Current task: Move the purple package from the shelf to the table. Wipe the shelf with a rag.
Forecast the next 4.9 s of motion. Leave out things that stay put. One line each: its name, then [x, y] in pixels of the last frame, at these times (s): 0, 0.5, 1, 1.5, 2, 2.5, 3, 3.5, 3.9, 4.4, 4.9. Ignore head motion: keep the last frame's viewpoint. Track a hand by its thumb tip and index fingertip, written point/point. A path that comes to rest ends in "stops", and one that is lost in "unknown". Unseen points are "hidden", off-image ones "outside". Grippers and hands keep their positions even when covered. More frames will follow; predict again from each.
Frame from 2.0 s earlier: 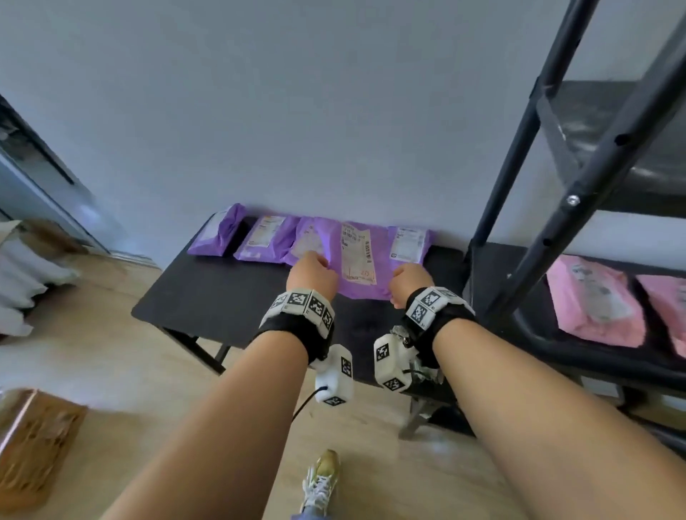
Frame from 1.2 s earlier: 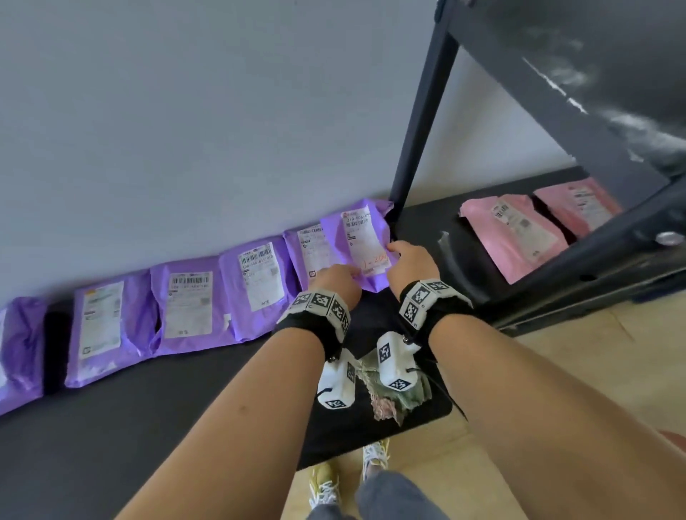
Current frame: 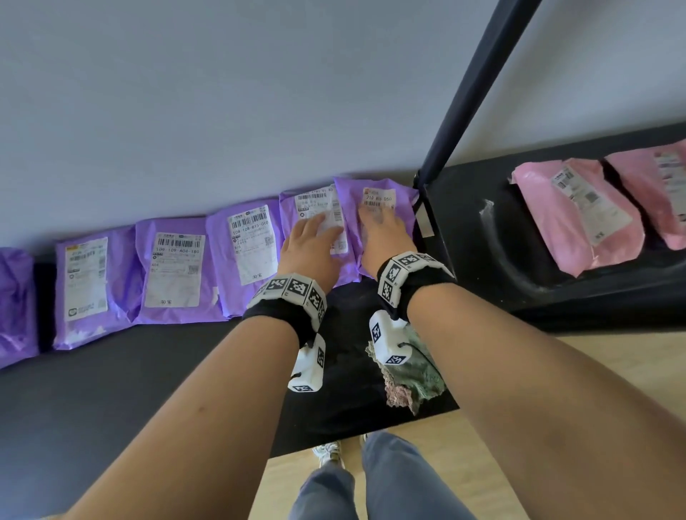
gray-green rag: [411, 375] [411, 375] [411, 375] [395, 359] [391, 343] [418, 411] outside outside outside hidden outside
left hand: [344, 252]/[341, 222] [339, 254]/[340, 224] [327, 294]/[339, 251] [353, 372]/[354, 335] [366, 417]/[366, 379] [389, 446]/[391, 398] outside outside outside outside outside
right hand: [369, 253]/[362, 206] [379, 256]/[370, 215] [383, 265]/[389, 254] [412, 363]/[407, 330] [406, 387]/[403, 345] [451, 433]/[444, 425] outside outside outside unknown

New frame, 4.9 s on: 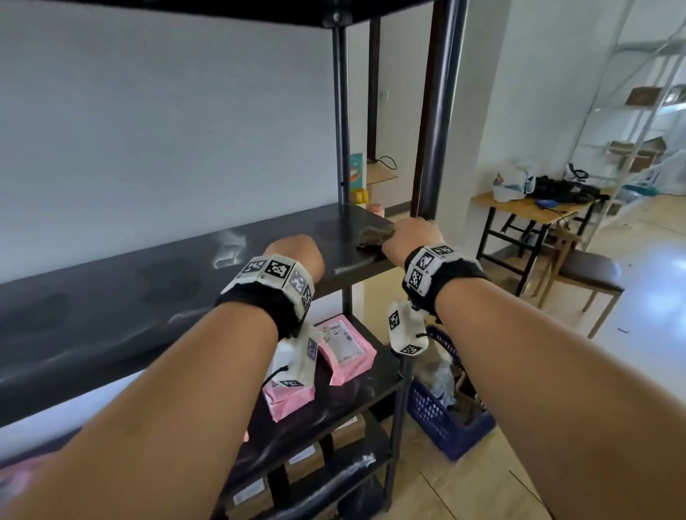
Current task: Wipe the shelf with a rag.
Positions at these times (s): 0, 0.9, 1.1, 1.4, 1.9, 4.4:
gray-green rag: [375, 236] [365, 218] [359, 226] [342, 253] [331, 260] [282, 211]
left hand: [304, 265]/[303, 271] [302, 264]/[305, 271] [301, 266]/[306, 271] [296, 268]/[300, 271] [286, 245]/[286, 249] [236, 220]/[231, 217]
right hand: [387, 243]/[397, 237] [371, 228]/[378, 230] [361, 217]/[355, 222] [349, 236]/[359, 250] [348, 244]/[354, 244] [293, 216]/[298, 215]

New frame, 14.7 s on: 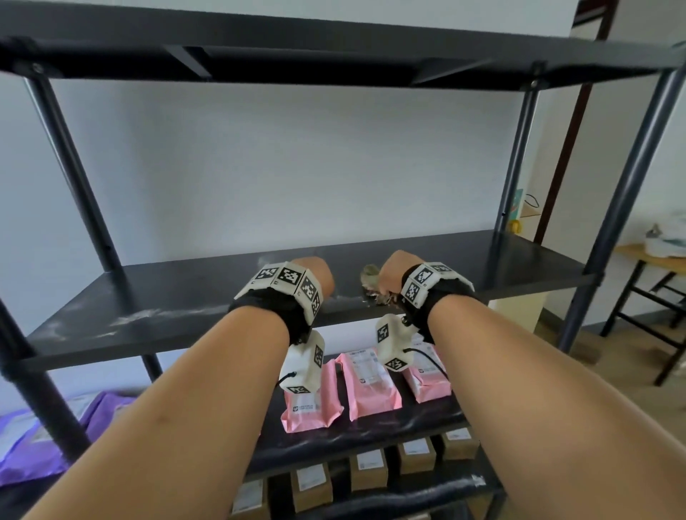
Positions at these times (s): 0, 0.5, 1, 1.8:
gray-green rag: [373, 284] [478, 258] [435, 265] [299, 301]
left hand: [313, 286]/[308, 285] [374, 275]/[372, 278] [378, 259]/[384, 262] [234, 313]/[230, 311]
right hand: [378, 281]/[389, 289] [492, 254]/[497, 261] [428, 257]/[443, 272] [302, 295]/[307, 294]

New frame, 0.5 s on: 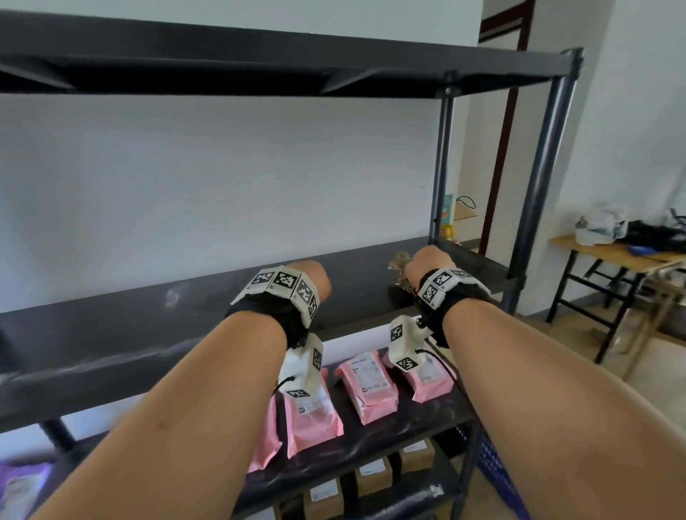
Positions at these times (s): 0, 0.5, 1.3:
gray-green rag: [402, 271] [360, 282] [202, 340]
left hand: [299, 298]/[296, 300] [294, 283]/[296, 287] [128, 360]/[126, 357]
right hand: [414, 267]/[421, 274] [352, 274]/[369, 289] [203, 333]/[213, 331]

